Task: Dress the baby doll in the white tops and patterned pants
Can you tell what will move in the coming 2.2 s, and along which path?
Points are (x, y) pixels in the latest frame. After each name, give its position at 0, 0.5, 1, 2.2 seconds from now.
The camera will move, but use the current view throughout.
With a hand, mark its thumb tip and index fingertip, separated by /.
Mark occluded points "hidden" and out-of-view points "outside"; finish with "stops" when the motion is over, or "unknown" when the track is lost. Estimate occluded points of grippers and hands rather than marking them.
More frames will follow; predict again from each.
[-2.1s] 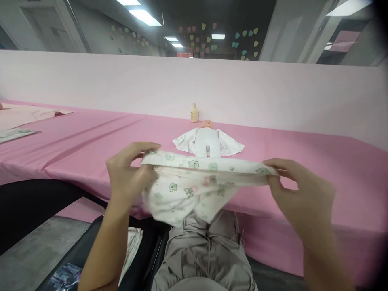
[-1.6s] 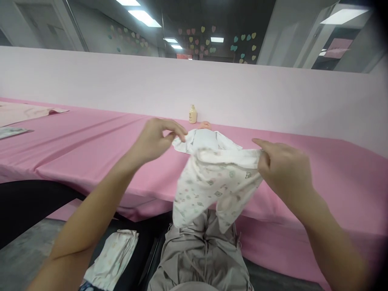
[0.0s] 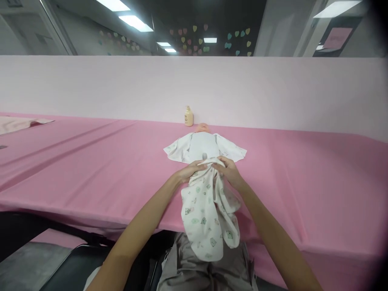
patterned baby pants: (209, 209) (212, 203) (220, 199) (219, 192)
left hand: (210, 169)/(212, 167) (206, 159)/(210, 161) (208, 179)/(210, 175) (210, 172)/(214, 177)
right hand: (212, 164)/(211, 163) (214, 162)/(212, 160) (218, 166)/(212, 162) (220, 168)/(213, 166)

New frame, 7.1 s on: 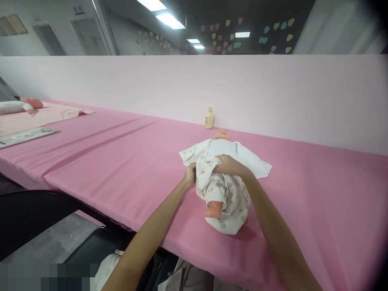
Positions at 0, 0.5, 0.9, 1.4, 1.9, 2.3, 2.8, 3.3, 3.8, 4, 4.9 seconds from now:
patterned baby pants: (224, 194) (225, 194) (218, 194) (218, 191) (216, 189) (217, 193) stops
left hand: (200, 160)/(207, 163) (208, 175)/(211, 169) (216, 174)/(217, 164) (213, 169)/(217, 167) (211, 167)/(216, 168) (221, 177)/(221, 168) (215, 173)/(219, 172) (219, 182)/(223, 176) (218, 173)/(225, 177) (221, 180)/(224, 175) (223, 182)/(226, 175)
right hand: (211, 171)/(210, 168) (221, 175)/(218, 167) (208, 156)/(205, 151) (218, 168)/(215, 164) (214, 177)/(210, 171) (221, 177)/(216, 170) (218, 177)/(214, 170) (223, 174)/(216, 171) (224, 171)/(220, 172) (224, 170)/(220, 170) (222, 174)/(223, 177)

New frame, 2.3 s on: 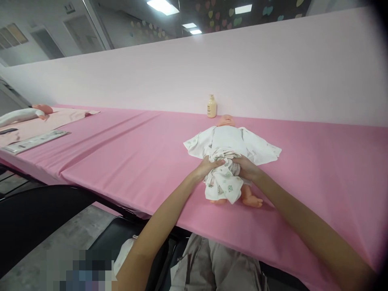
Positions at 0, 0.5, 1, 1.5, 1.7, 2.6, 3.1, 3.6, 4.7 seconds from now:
left hand: (226, 161)/(225, 153) (219, 158)/(224, 157) (224, 166)/(228, 160) (223, 158)/(230, 162) (226, 164)/(230, 160) (228, 166)/(231, 159) (218, 168)/(229, 161) (225, 171)/(228, 164) (222, 164)/(224, 164)
right hand: (226, 161)/(221, 156) (223, 162)/(218, 156) (228, 159)/(221, 157) (229, 156)/(225, 157) (229, 155)/(225, 156) (227, 158)/(228, 161) (229, 160)/(228, 163) (232, 164)/(225, 152) (248, 187)/(235, 178)

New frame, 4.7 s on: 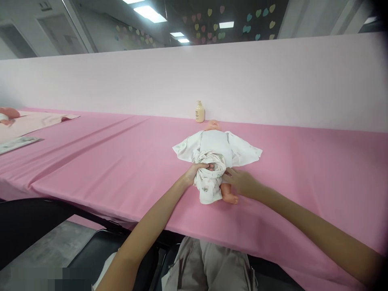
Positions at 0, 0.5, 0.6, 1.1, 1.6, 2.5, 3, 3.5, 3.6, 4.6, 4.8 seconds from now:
patterned baby pants: (210, 176) (209, 176) (210, 176) (212, 178) (218, 173) (219, 174) (219, 171) (222, 172) (222, 172) (221, 169) (220, 169)
left hand: (209, 167)/(212, 167) (208, 165)/(210, 166) (208, 165)/(210, 167) (216, 173)/(216, 171) (217, 162)/(217, 158) (222, 168)/(221, 161) (219, 164)/(219, 153) (218, 164)/(218, 164) (217, 165)/(219, 165) (234, 191)/(246, 175) (232, 192)/(248, 182)
right hand: (234, 187)/(222, 180) (226, 188)/(225, 187) (225, 188)/(224, 188) (223, 144)/(224, 141) (215, 161)/(215, 162) (217, 164)/(221, 163) (223, 163)/(217, 156) (222, 149)/(219, 145) (225, 150)/(221, 146) (227, 149)/(227, 147) (226, 149)/(223, 146)

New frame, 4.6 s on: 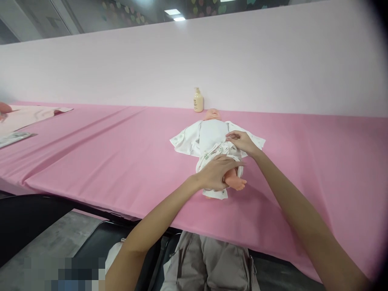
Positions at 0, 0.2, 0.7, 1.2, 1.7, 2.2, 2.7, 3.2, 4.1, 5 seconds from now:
patterned baby pants: (219, 162) (219, 161) (220, 171) (223, 169) (222, 168) (222, 173) (221, 167) (221, 168) (224, 164) (218, 174)
baby doll: (214, 136) (214, 136) (212, 138) (212, 138) (212, 138) (212, 138) (212, 138) (212, 138) (217, 138) (216, 145)
left hand: (233, 185)/(246, 168) (231, 186)/(249, 175) (209, 150)/(212, 150) (215, 157)/(210, 159) (205, 150)/(197, 157) (213, 152)/(209, 158) (202, 141)/(202, 147) (210, 152)/(210, 149) (204, 143)/(205, 144) (198, 143)/(200, 141)
right hand: (227, 139)/(226, 138) (225, 139)/(222, 136) (218, 154)/(219, 147) (229, 160)/(232, 155) (228, 151)/(240, 156) (234, 159)/(234, 160) (231, 151)/(232, 154) (227, 154)/(229, 154) (235, 133)/(240, 143) (236, 149)/(236, 149)

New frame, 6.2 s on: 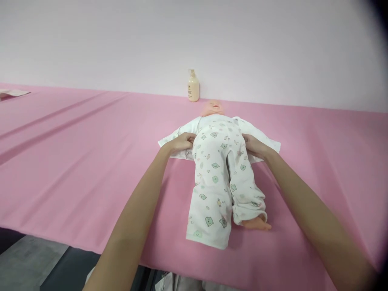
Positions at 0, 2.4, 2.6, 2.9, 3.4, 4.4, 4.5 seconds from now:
patterned baby pants: (222, 174) (220, 171) (220, 172) (219, 173) (218, 190) stops
white baby top: (187, 131) (187, 131) (187, 131) (187, 131) (188, 135) (199, 128) (196, 125)
right hand: (235, 147)/(231, 141) (243, 140)/(241, 138) (243, 132)/(242, 132) (240, 128)/(244, 128) (258, 127)/(261, 130) (218, 119)/(220, 118) (215, 118)/(217, 117)

